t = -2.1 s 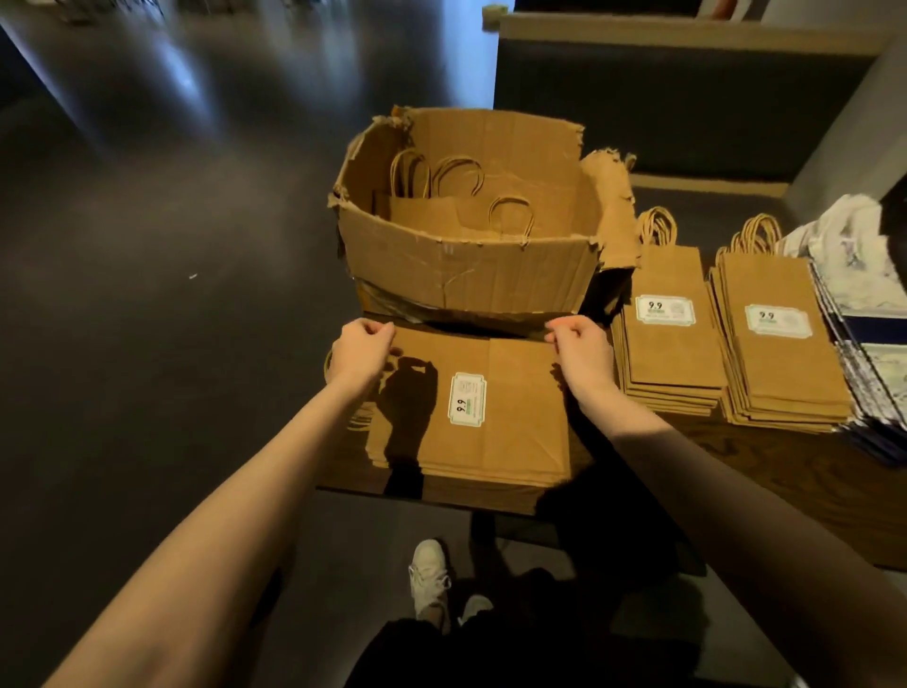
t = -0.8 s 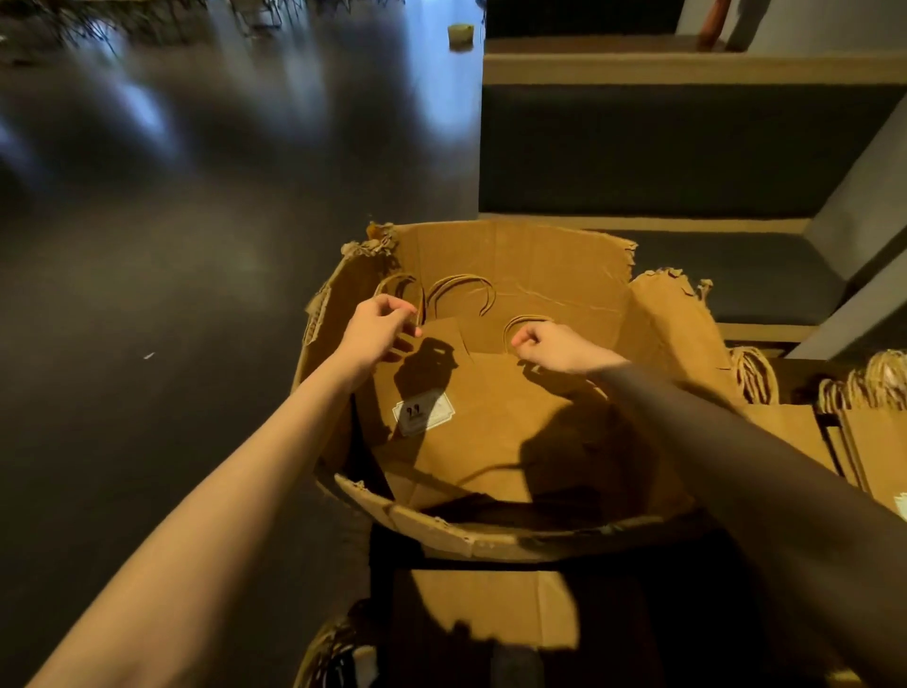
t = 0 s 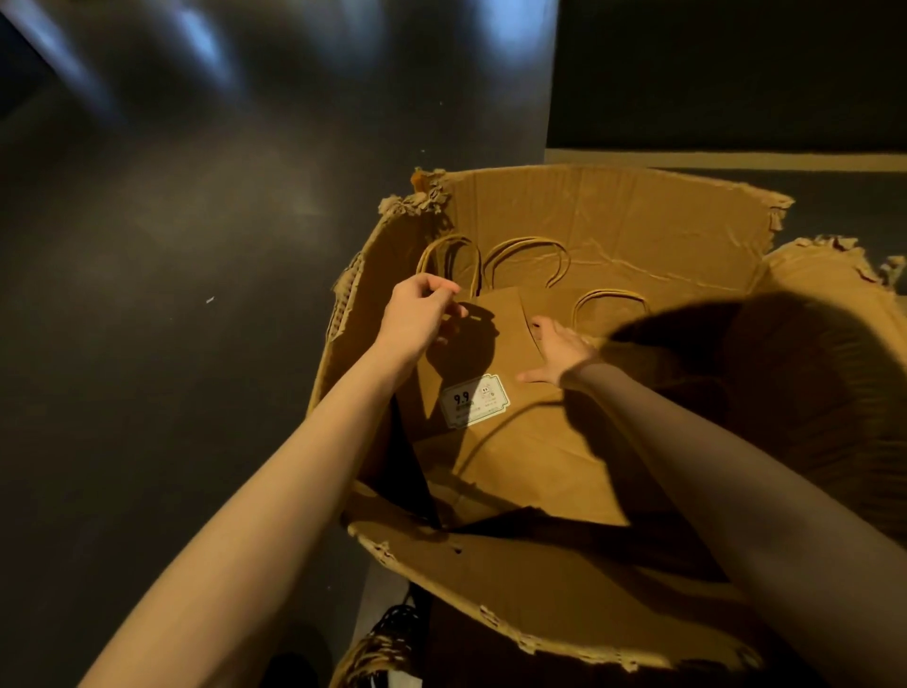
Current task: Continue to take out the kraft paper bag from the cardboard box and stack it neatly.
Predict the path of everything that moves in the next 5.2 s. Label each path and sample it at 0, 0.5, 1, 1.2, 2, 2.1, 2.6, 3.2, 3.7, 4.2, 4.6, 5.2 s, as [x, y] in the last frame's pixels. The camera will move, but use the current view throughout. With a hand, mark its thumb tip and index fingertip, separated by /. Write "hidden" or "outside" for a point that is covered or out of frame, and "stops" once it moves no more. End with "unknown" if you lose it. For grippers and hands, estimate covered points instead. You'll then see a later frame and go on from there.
small bunch of kraft paper bags: [475, 394] [487, 395] [518, 430] [517, 431] hidden hidden hidden hidden hidden hidden hidden [608, 185]
left hand: [447, 282]/[462, 287] [443, 285]/[458, 288] [462, 295]/[477, 300] [460, 307]/[472, 312] [540, 209]/[435, 163] [565, 193]/[420, 87] [596, 185]/[620, 115] [452, 79]/[444, 4] [678, 168]/outside outside [685, 27]/outside [448, 182]/[441, 158]
right hand: [512, 377]/[534, 316] [533, 364]/[548, 343] [577, 381]/[596, 358] [582, 381]/[603, 363] outside outside unknown

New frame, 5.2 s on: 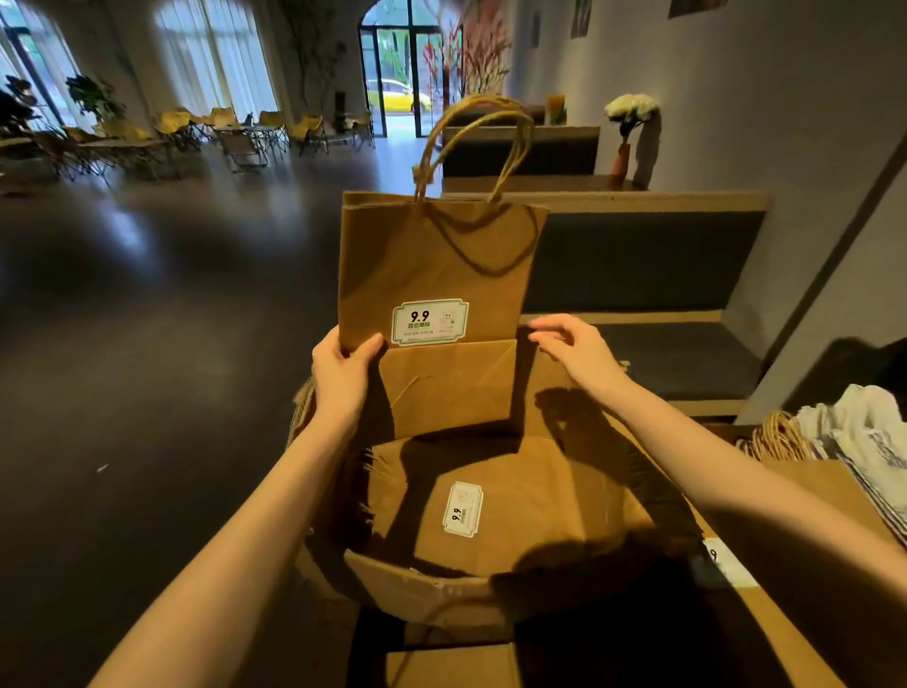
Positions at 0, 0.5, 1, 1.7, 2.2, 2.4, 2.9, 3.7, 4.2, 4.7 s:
small bunch of kraft paper bags: [432, 322] [398, 340] [387, 354] [377, 318] [397, 315] [405, 320] [405, 278] [391, 203] [338, 103] [385, 214]
small bunch of kraft paper bags: [468, 508] [468, 508] [464, 513] [496, 468] [573, 358] [616, 285] [596, 231] [551, 243] [541, 152] [587, 170]
left hand: [376, 329]/[371, 318] [355, 350]/[351, 340] [349, 366]/[344, 359] [337, 334]/[322, 322] [353, 330]/[337, 318] [362, 336]/[346, 327] [412, 304]/[399, 291] [451, 256]/[407, 225] [452, 208]/[386, 184] [414, 206]/[405, 178]
right hand: [538, 333]/[526, 320] [501, 459]/[494, 434] [493, 484]/[496, 444] [519, 412]/[529, 402] [607, 302]/[614, 271] [676, 235]/[689, 198] [683, 242]/[689, 221] [613, 279]/[635, 261] [544, 286]/[521, 298] [619, 274]/[637, 249]

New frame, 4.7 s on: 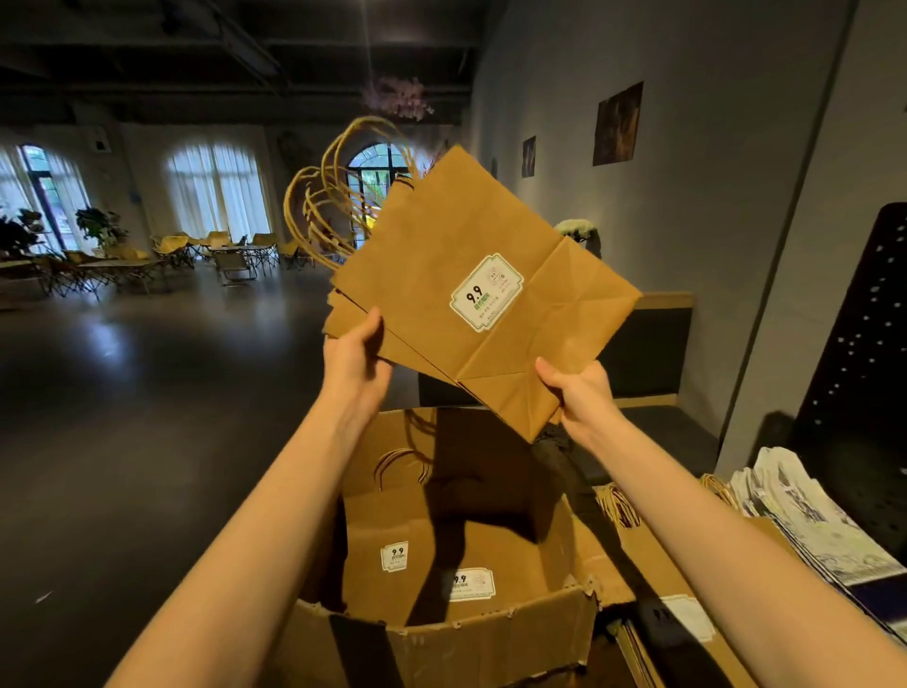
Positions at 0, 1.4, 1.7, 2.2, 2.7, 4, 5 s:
small bunch of kraft paper bags: [485, 295] [470, 349] [462, 368] [481, 518] outside outside outside
left hand: [382, 317]/[375, 299] [364, 424]/[370, 408] [352, 467]/[348, 444] [353, 685]/[364, 666] outside [356, 649]/[366, 668] [373, 460]/[385, 471]
right hand: [532, 359]/[546, 342] [549, 401]/[572, 366] [564, 452]/[579, 402] [619, 651]/[631, 596] outside [499, 615]/[499, 609] [451, 497]/[443, 498]

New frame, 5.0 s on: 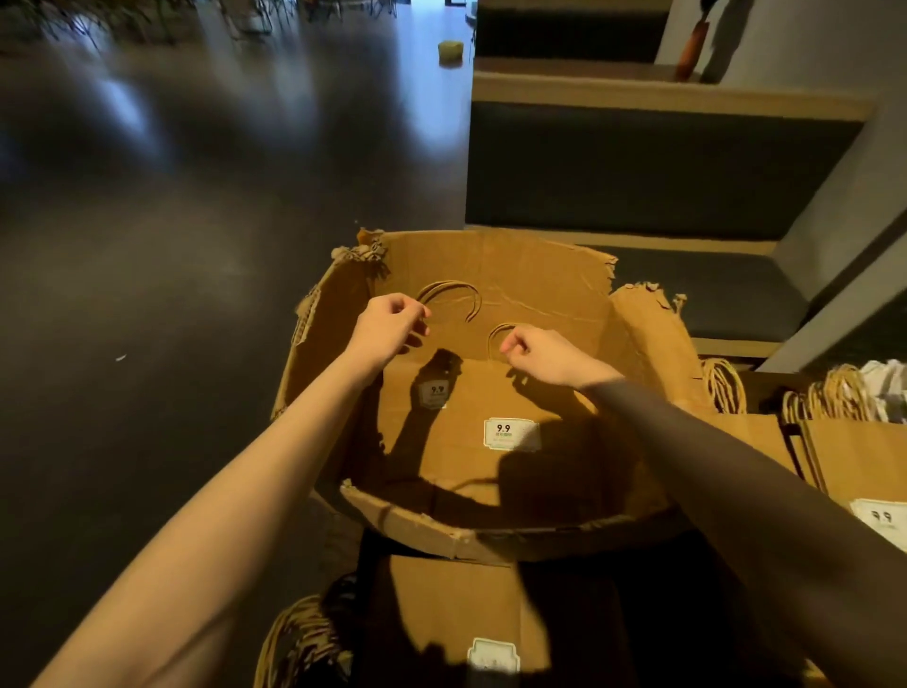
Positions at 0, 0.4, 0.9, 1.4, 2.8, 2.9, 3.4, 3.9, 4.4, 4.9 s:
small bunch of kraft paper bags: [493, 426] [493, 426] [493, 426] [473, 396] [510, 368] [529, 356] [611, 381] [667, 381] [577, 275] hidden
left hand: [418, 300]/[433, 315] [396, 304]/[411, 314] [395, 310]/[411, 317] [387, 313]/[403, 320] [450, 327]/[439, 321] [452, 322]/[450, 321] [410, 227]/[373, 204] [536, 230]/[527, 205] [392, 186]/[377, 120] [414, 108]/[414, 67]
right hand: [510, 351]/[499, 350] [468, 369]/[466, 349] [458, 388]/[452, 355] [443, 362]/[446, 347] [510, 269]/[511, 263] [526, 244]/[529, 239] [607, 174]/[607, 172] [601, 103]/[601, 93] [632, 206]/[616, 222] [531, 278]/[532, 301]

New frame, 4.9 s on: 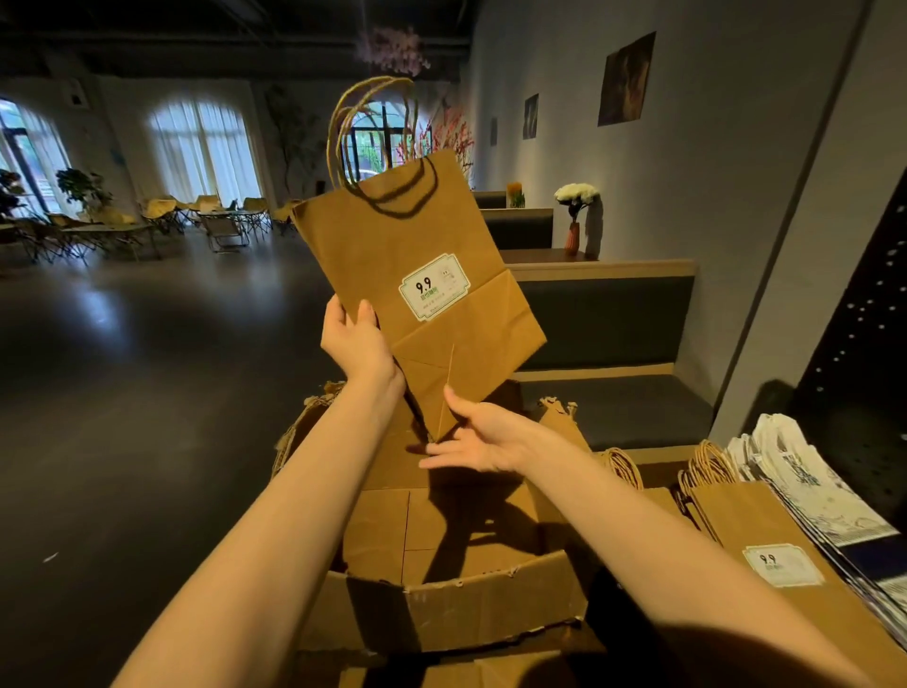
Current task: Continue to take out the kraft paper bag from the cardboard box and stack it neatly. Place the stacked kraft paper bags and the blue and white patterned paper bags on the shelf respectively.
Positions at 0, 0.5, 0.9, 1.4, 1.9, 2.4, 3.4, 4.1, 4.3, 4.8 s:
small bunch of kraft paper bags: [429, 291] [425, 272] [459, 321] [496, 421] [487, 671] outside outside outside outside outside
left hand: [359, 306]/[358, 287] [354, 340]/[340, 334] [353, 396]/[353, 381] [364, 509]/[362, 490] outside outside outside outside outside outside
right hand: [437, 390]/[450, 411] [510, 350]/[515, 336] [565, 388]/[573, 386] [620, 486]/[623, 466] outside outside outside outside outside outside

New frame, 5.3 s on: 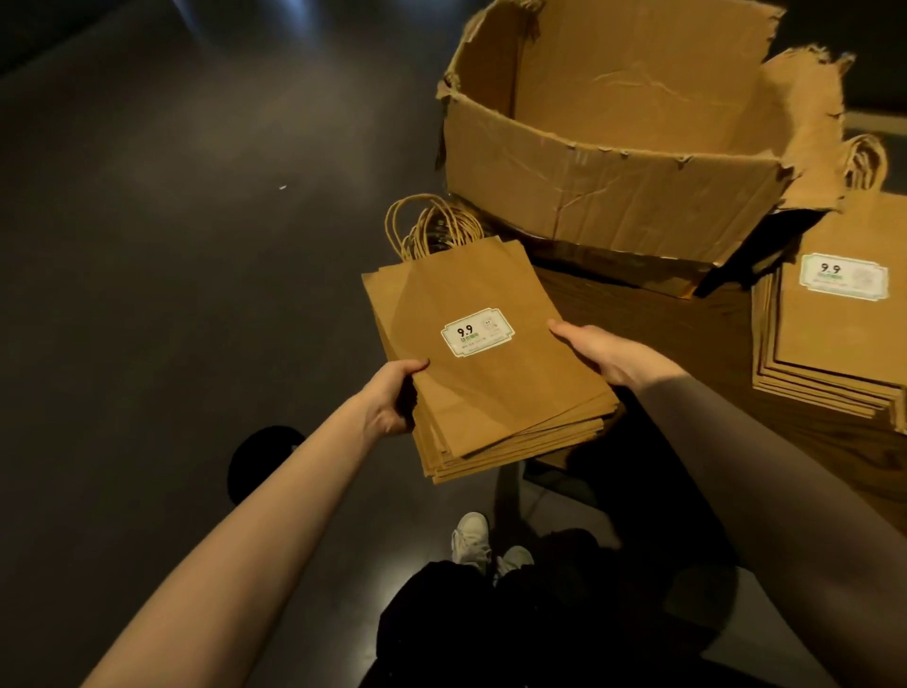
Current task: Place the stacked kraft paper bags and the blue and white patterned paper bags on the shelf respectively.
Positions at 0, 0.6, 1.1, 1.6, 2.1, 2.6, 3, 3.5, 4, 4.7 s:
small bunch of kraft paper bags: [479, 336] [430, 335] [334, 192] outside outside outside outside outside outside outside
left hand: [433, 365]/[439, 379] [386, 352]/[360, 352] [263, 231]/[240, 234] outside outside outside outside outside outside outside
right hand: [534, 320]/[556, 345] [474, 315]/[493, 343] [414, 172]/[427, 185] outside outside outside outside outside outside outside

